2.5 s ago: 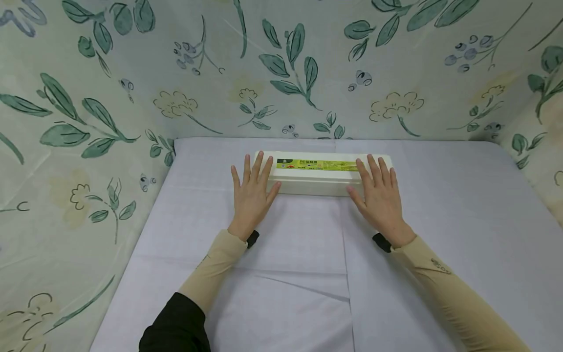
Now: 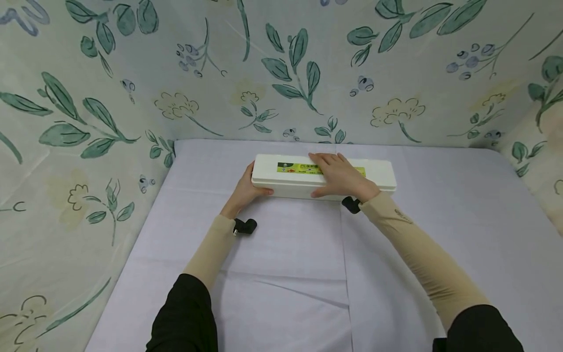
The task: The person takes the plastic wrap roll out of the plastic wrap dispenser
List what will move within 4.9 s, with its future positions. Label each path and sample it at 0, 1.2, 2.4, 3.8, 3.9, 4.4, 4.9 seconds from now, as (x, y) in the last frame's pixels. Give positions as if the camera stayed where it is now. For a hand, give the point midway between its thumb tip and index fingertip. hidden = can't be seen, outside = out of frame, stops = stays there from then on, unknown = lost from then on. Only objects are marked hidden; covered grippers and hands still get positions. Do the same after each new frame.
white dispenser lid with yellow-green label: (323, 171) (323, 170) (325, 166) (345, 167) (348, 168) (359, 168) (366, 169)
right hand: (315, 175) (317, 172) (313, 170) (334, 168) (337, 169) (348, 169) (355, 170)

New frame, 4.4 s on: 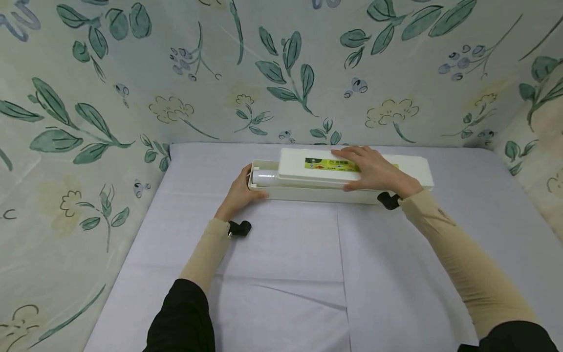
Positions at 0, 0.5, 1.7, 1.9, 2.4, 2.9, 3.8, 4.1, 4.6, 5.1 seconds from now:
white dispenser lid with yellow-green label: (355, 169) (361, 170) (379, 171) (383, 171) (391, 172) (400, 173) (413, 174) (417, 175) (424, 175) (431, 177)
right hand: (343, 170) (350, 171) (368, 171) (371, 171) (379, 171) (388, 172) (400, 173) (404, 173) (410, 173) (417, 174)

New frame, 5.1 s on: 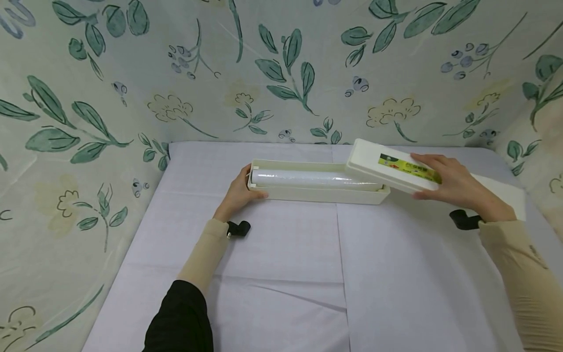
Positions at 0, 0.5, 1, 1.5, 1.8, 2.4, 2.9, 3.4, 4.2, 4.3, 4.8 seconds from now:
white dispenser lid with yellow-green label: (433, 177) (441, 180) (451, 182) (459, 185) (462, 186) (470, 189) (478, 194) (486, 198) (492, 203) (492, 203) (492, 208)
right hand: (418, 174) (426, 176) (436, 179) (444, 180) (448, 181) (455, 183) (462, 186) (470, 189) (476, 194) (477, 194) (478, 199)

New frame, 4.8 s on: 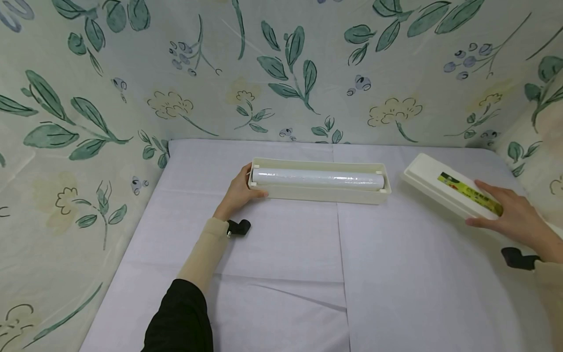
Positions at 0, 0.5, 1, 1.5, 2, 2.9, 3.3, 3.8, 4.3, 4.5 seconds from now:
white dispenser lid with yellow-green label: (494, 208) (490, 213) (487, 215) (485, 218) (484, 222) stops
right hand: (479, 199) (474, 203) (473, 206) (472, 210) (470, 213) (466, 215) (468, 212) (475, 197) (464, 184) (459, 182)

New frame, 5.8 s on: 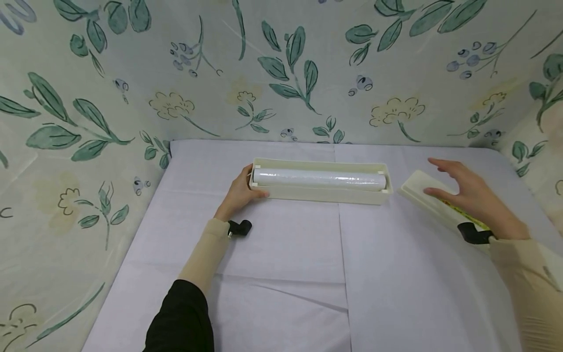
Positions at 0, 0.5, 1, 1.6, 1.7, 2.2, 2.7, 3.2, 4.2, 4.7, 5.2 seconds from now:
right hand: (434, 176) (423, 172) (413, 171) (403, 171) (402, 170) (393, 170) (385, 168) (377, 169) (363, 169) (354, 169) (346, 170)

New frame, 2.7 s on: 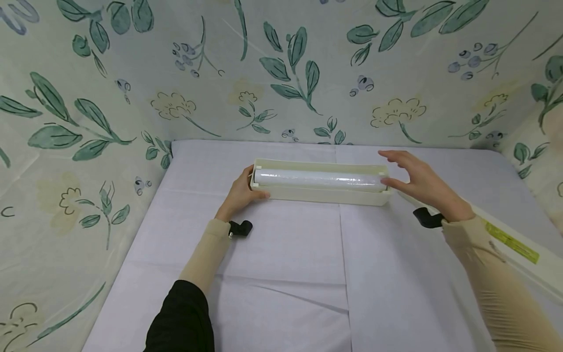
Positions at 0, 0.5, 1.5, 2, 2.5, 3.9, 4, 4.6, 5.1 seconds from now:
right hand: (386, 168) (378, 169) (364, 170) (356, 170) (347, 170) (322, 175) (320, 175) stops

